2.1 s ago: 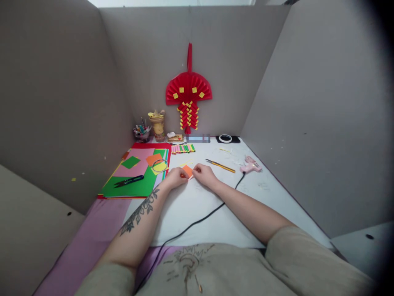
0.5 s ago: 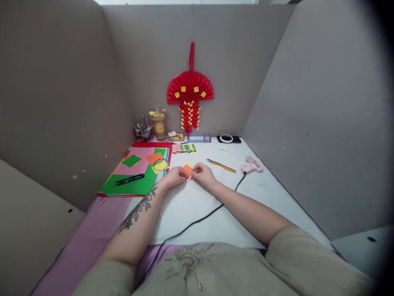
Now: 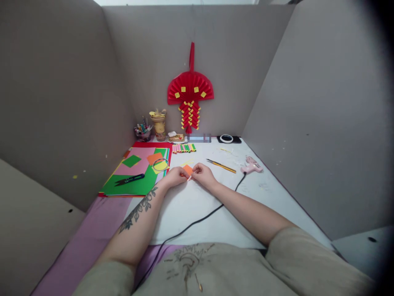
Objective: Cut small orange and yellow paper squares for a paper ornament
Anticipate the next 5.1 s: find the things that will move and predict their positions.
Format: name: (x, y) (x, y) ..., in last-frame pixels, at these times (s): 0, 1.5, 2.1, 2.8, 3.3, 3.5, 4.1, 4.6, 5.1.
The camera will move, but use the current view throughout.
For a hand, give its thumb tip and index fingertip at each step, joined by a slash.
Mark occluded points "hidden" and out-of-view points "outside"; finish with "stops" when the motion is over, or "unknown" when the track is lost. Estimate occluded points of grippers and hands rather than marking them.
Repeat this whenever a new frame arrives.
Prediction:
right hand: (193, 175)/(193, 172) (196, 174)/(193, 171) (195, 173)/(192, 172) (196, 172)/(195, 172) (196, 172)/(195, 170) (197, 172)/(195, 170) (196, 172)/(194, 171) (201, 171)/(194, 172) (202, 171)/(196, 172)

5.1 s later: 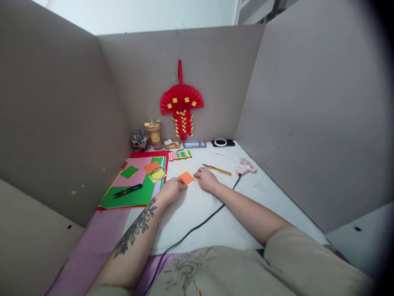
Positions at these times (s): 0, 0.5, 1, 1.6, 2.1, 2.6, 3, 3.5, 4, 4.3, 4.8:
orange paper square: (187, 178) (186, 177) (186, 175) (174, 164) (187, 170) (190, 192) (187, 184) (180, 181) (190, 181) (189, 180) (187, 181)
thin tape roll: (158, 173) (158, 173) (158, 173) (158, 173) (158, 173) (158, 173) (158, 173) (158, 173) (159, 173) (156, 169) (172, 163)
right hand: (198, 177)/(193, 178) (194, 177)/(193, 177) (199, 175)/(194, 173) (198, 181)/(196, 172) (197, 172)/(196, 174) (194, 182)/(193, 186) (198, 176)/(197, 176) (191, 177)/(191, 172) (196, 179)/(193, 167) (194, 177)/(191, 166) (188, 190)/(186, 188)

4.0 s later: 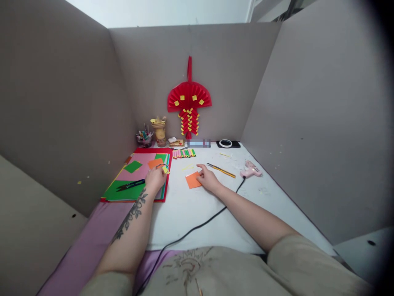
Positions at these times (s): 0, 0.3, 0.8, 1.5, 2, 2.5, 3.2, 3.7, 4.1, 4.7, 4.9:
thin tape roll: (163, 169) (160, 166) (177, 160) (198, 176) (198, 175) (195, 175) (182, 165) (154, 170) stops
left hand: (165, 173)/(164, 174) (163, 167)/(163, 169) (176, 165)/(175, 166) (193, 180)/(194, 180) (193, 180)/(194, 181) (195, 181)/(196, 183) (185, 175)/(188, 174) (168, 170)/(165, 164) (185, 183)/(191, 183) (174, 172)/(176, 172) (182, 178)/(185, 178)
right hand: (199, 178)/(197, 166) (197, 176)/(195, 164) (191, 189)/(189, 186) (197, 177)/(193, 174) (197, 176)/(196, 178) (201, 175)/(198, 175) (202, 173)/(202, 174) (205, 169)/(205, 169) (200, 176)/(203, 175) (197, 178)/(201, 176) (197, 178)/(199, 174)

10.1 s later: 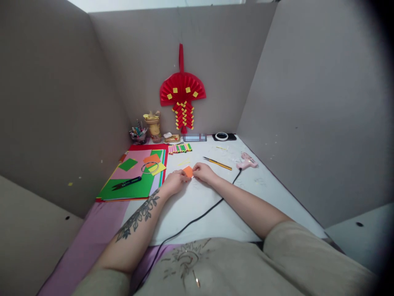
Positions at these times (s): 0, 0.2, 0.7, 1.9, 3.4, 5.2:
orange paper square: (188, 172) (189, 172) (189, 172) (190, 169) (190, 160) (179, 160)
black thread snips: (127, 183) (127, 183) (127, 183) (127, 183) (127, 183) (155, 169)
left hand: (185, 181)/(192, 181) (187, 180)/(191, 181) (187, 180)/(191, 182) (181, 171)/(182, 165) (185, 171)/(182, 165) (172, 162)/(174, 163)

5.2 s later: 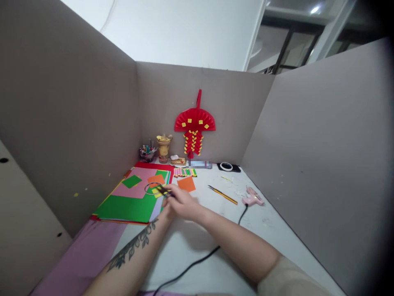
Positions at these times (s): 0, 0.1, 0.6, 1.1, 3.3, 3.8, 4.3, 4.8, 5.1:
orange paper square: (187, 185) (183, 182) (183, 182) (186, 183) (192, 190) (191, 188) (195, 189) stops
black thread snips: (165, 192) (193, 191) (203, 196) (204, 196) (115, 212) (126, 209) stops
left hand: (180, 186)/(181, 187) (183, 189)/(185, 187) (187, 191)/(185, 187) (190, 192)/(187, 186) (193, 199)/(189, 193) (194, 198)/(190, 189) (195, 200)/(192, 193) (194, 201)/(191, 193) (192, 201)/(189, 193)
right hand: (168, 199)/(161, 192) (190, 194)/(185, 193) (202, 192)/(198, 196) (202, 191)/(198, 197) (106, 222)/(115, 207) (193, 197)/(194, 192) (195, 197)/(196, 197) (203, 192)/(204, 196) (204, 190)/(206, 195)

